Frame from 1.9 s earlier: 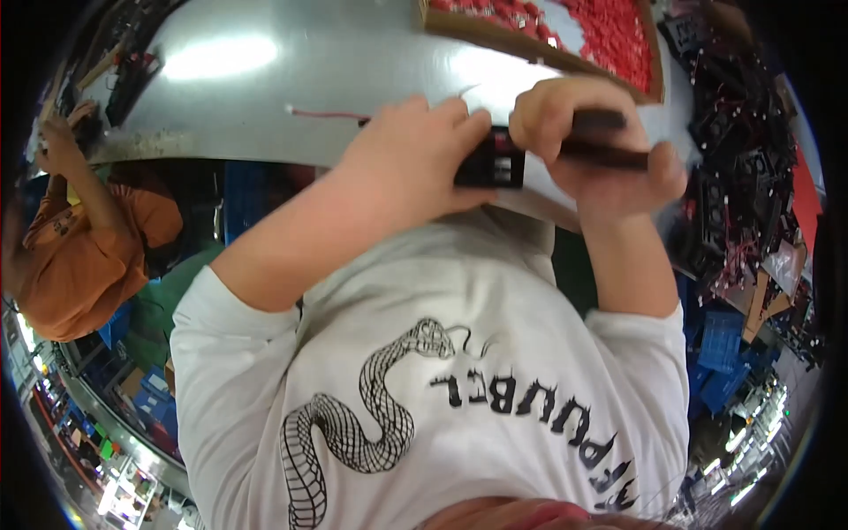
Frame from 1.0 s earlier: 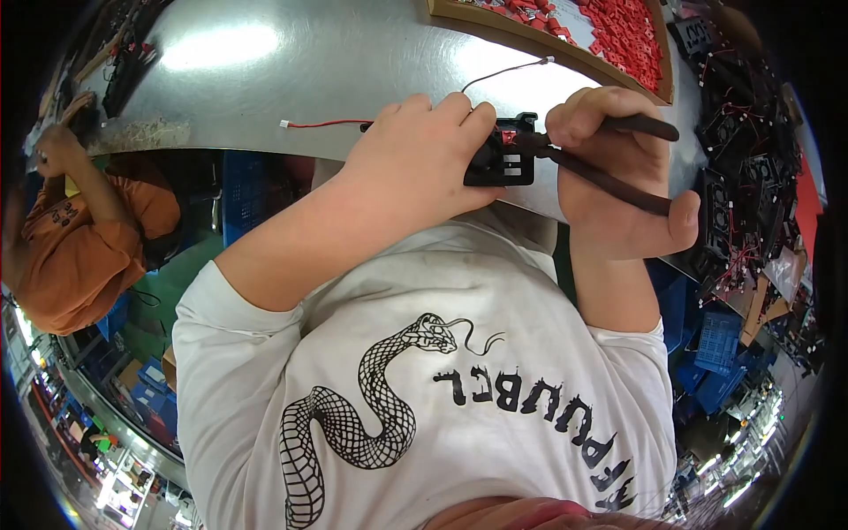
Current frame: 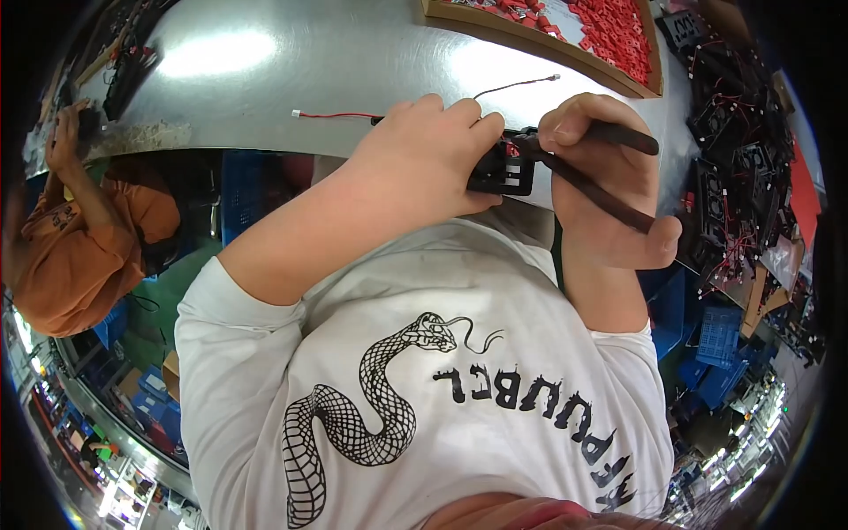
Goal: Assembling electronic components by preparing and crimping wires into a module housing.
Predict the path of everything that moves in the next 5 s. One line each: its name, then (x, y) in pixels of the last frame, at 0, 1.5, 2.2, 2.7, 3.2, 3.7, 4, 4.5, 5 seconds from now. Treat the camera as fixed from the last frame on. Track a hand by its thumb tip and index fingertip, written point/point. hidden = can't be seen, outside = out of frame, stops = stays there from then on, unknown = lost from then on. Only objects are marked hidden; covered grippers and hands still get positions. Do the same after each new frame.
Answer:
dark-handled cutting pliers: (563, 156) (594, 206) (588, 155) (584, 180) (591, 203) (658, 197) (622, 159) (616, 139) (616, 139)
black fan module housing with wires: (480, 162) (478, 173) (482, 164) (484, 165) (489, 165) (371, 107) (132, 68) stops
black fan module housing with wires: hidden hidden hidden hidden hidden hidden (720, 207) (728, 186) (513, 173)
left hand: (484, 192)/(489, 133) (479, 197)/(496, 144) (483, 193)/(490, 131) (487, 195)/(494, 133) (491, 197)/(498, 135) (383, 137)/(379, 64) (241, 100)/(218, 52) (378, 139)/(392, 105) (486, 195)/(555, 130)
right hand: (699, 263)/(573, 93) (693, 236)/(533, 200) (715, 219)/(638, 91) (688, 275)/(618, 163) (679, 312)/(622, 171) (606, 284)/(633, 169) (579, 159)/(619, 110) (708, 205)/(736, 189) (536, 208)/(541, 197)

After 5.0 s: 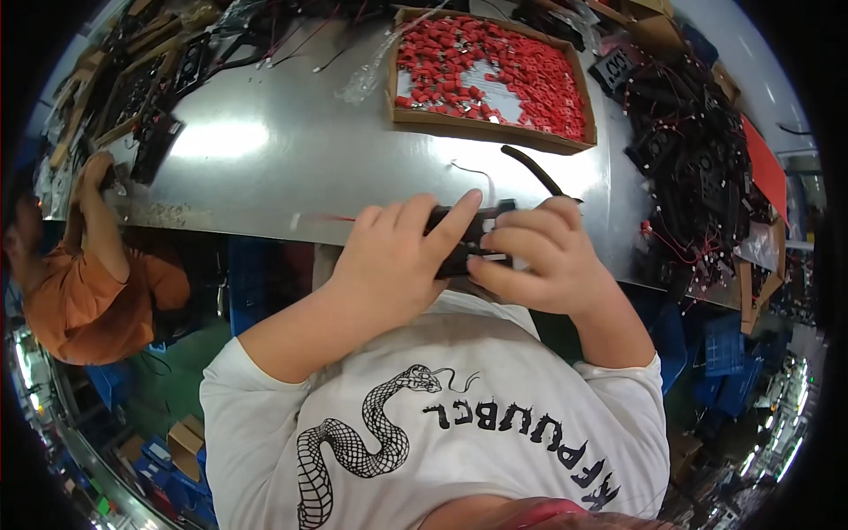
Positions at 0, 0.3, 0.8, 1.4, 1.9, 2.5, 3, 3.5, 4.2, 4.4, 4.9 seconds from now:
black fan module housing with wires: (457, 241) (439, 251) (423, 236) (426, 232) (419, 231) (425, 229) stops
small red connector: hidden hidden hidden (461, 216) (444, 219) (447, 216) (446, 218) (452, 215) (451, 213) (452, 214) hidden
small red plastic cap: hidden hidden hidden hidden hidden hidden hidden (551, 113) (525, 103) (535, 112) (457, 209)
left hand: (449, 263)/(489, 202) (424, 287)/(469, 215) (409, 271)/(442, 199) (445, 267)/(430, 195) (433, 267)/(425, 202) (442, 259)/(433, 196) (441, 262)/(431, 198) (444, 261)/(435, 197) stops
right hand: (490, 266)/(485, 255) (495, 93)/(479, 76) (511, 106)/(507, 95) (481, 227)/(468, 208) (476, 226)/(475, 212) (464, 220)/(460, 208) (519, 99)/(520, 92) (529, 110)/(530, 101) (522, 111)/(517, 103) (518, 122)/(510, 106) (471, 216)/(463, 203)

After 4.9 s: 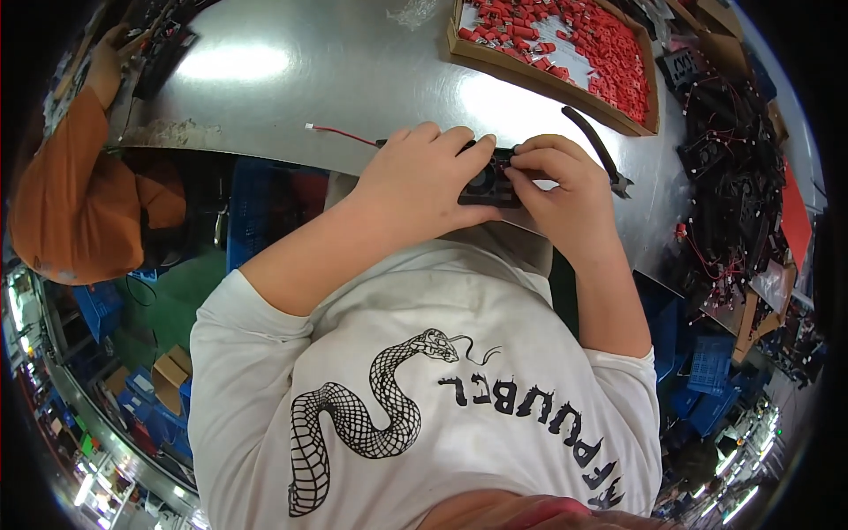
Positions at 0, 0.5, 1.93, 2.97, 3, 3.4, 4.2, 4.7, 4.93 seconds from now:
dark-handled cutting pliers: (607, 164) (607, 164) (648, 195) (581, 177) (590, 168) (572, 156) (559, 171) stops
left hand: (488, 215)/(486, 145) (488, 214)/(485, 143) (486, 216)/(487, 150) (484, 221)/(490, 171) (482, 215)/(489, 164) (480, 216)/(493, 161) (475, 218)/(485, 151) stops
right hand: (520, 174)/(516, 158) (517, 177)/(512, 166) (660, 182)/(653, 148) (636, 172)/(544, 161) (655, 170)/(557, 159) (645, 159)/(580, 151) (694, 231)/(621, 118) (693, 243)/(617, 118) (689, 245)/(616, 120)

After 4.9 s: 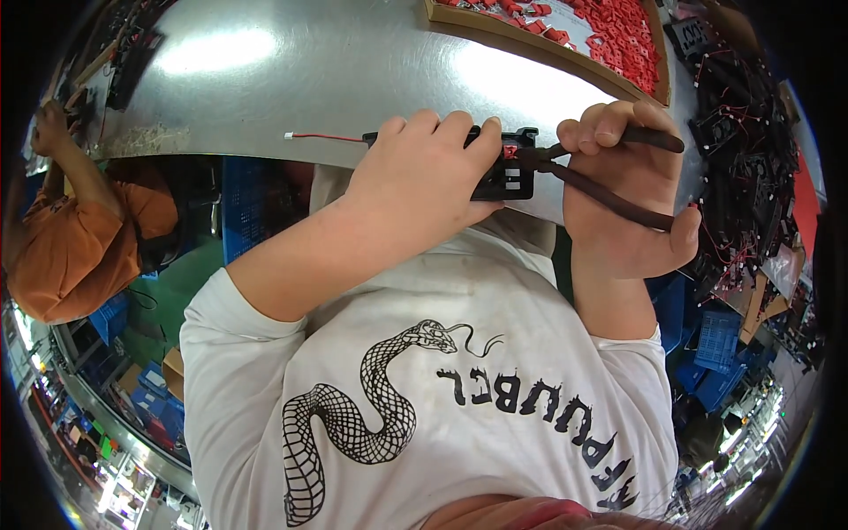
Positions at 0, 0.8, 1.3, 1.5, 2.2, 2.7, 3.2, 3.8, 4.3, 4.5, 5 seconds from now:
dark-handled cutting pliers: (570, 167) (607, 208) (582, 194) (554, 186) (595, 232) (582, 165) (571, 200) (570, 199) (585, 181) (605, 170) (591, 106)
black fan module housing with wires: (485, 164) (482, 186) (484, 180) (479, 178) (481, 179) (477, 169) (481, 169) (481, 168) (475, 167) (357, 103) (130, 71)
small red plastic cap: (510, 152) (512, 163) (513, 170) (509, 167) (508, 163) (508, 159) (509, 159) (512, 157) (505, 156) (382, 85) hidden
left hand: (485, 201)/(489, 129) (494, 211)/(509, 158) (480, 209)/(504, 146) (473, 210)/(496, 144) (477, 205)/(502, 141) (476, 203)/(495, 135) (481, 204)/(499, 134) (483, 202)/(498, 134) (466, 197)/(490, 132) (357, 136)/(362, 65) (272, 135)/(265, 89)
right hand: (710, 250)/(638, 104) (677, 217)/(553, 230) (721, 285)/(616, 125) (669, 270)/(557, 94) (658, 278)/(544, 245) (724, 239)/(669, 106) (654, 313)/(622, 190) (672, 301)/(636, 176) (712, 271)/(670, 136) (570, 225)/(606, 139) (679, 119)/(702, 114)

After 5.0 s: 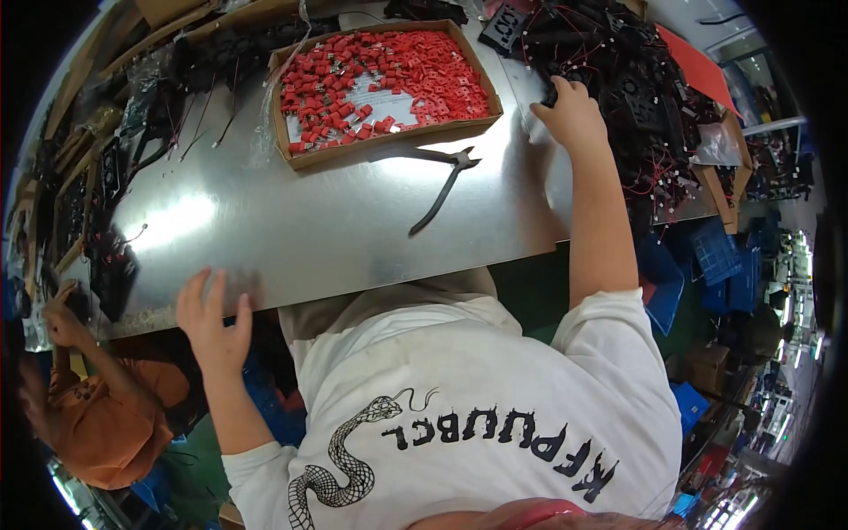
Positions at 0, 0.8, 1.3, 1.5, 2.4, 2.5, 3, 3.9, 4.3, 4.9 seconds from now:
black fan module housing with wires: (554, 95) (526, 176) (433, 230) (365, 285) (419, 339) (429, 342) (328, 252) (347, 254) stops
small red connector: hidden hidden hidden hidden hidden hidden (369, 111) (379, 231) (371, 232) (366, 240)
left hand: (234, 298)/(215, 267) (323, 295)/(323, 271) (394, 292)/(399, 232) (365, 304)/(340, 232) (393, 354)/(400, 295) (403, 355)/(418, 302) (333, 287)/(293, 236) (368, 289)/(316, 232) (366, 290)/(318, 230) (369, 284)/(326, 228)
right hand: (535, 110)/(553, 89) (548, 206)/(525, 151) (410, 278)/(370, 258) (398, 278)/(347, 265) (314, 246)/(338, 235) (312, 237)/(329, 225) (372, 117)/(366, 108) (394, 242)/(404, 224) (393, 238)/(412, 227) (402, 235)/(391, 226)

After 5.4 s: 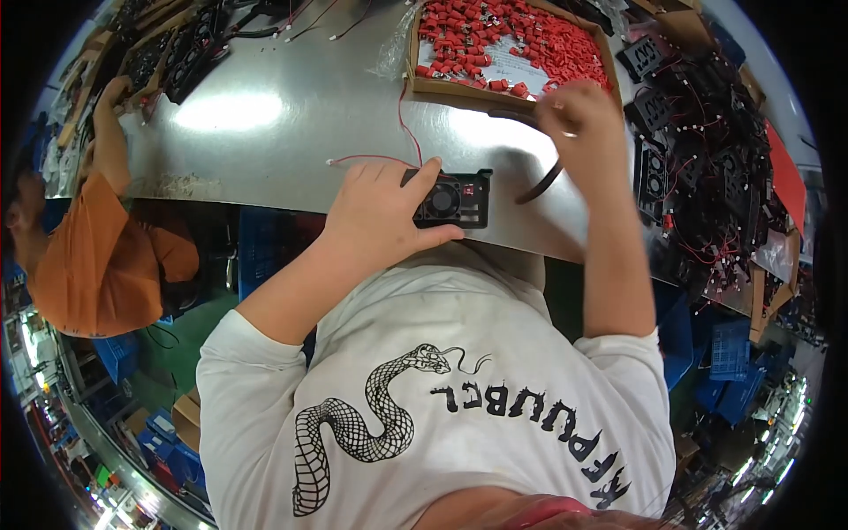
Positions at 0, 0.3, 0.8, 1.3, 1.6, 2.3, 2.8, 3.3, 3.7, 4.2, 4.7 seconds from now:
dark-handled cutting pliers: (545, 166) (545, 166) (545, 166) (545, 166) (545, 166) (584, 181) (538, 180) (560, 223) (577, 229) (568, 217) (554, 216)
black fan module housing with wires: (441, 199) (443, 201) (446, 200) (445, 202) (442, 200) (462, 199) (474, 203) (478, 223) (480, 208) (489, 219) (486, 217)
small red plastic cap: hidden hidden (479, 191) (471, 186) (468, 187) (490, 190) (500, 191) (506, 213) (505, 200) (513, 208) (510, 206)
left hand: (450, 235)/(434, 165) (455, 235)/(435, 167) (458, 237)/(436, 166) (458, 237)/(434, 167) (454, 234)/(430, 165) (470, 233)/(450, 165) (480, 233)/(466, 167) (481, 243)/(470, 181) (481, 246)/(470, 179) (492, 254)/(479, 183) (494, 253)/(472, 182)
right hand: (540, 116)/(542, 105) (558, 87)/(555, 81) (492, 202)/(490, 190) (486, 195)/(478, 188) (500, 186)/(499, 163) (623, 176)/(562, 163) (652, 160)/(550, 159) (637, 198)/(539, 193) (679, 208)/(578, 207) (696, 250)/(592, 166) (688, 263)/(600, 163)

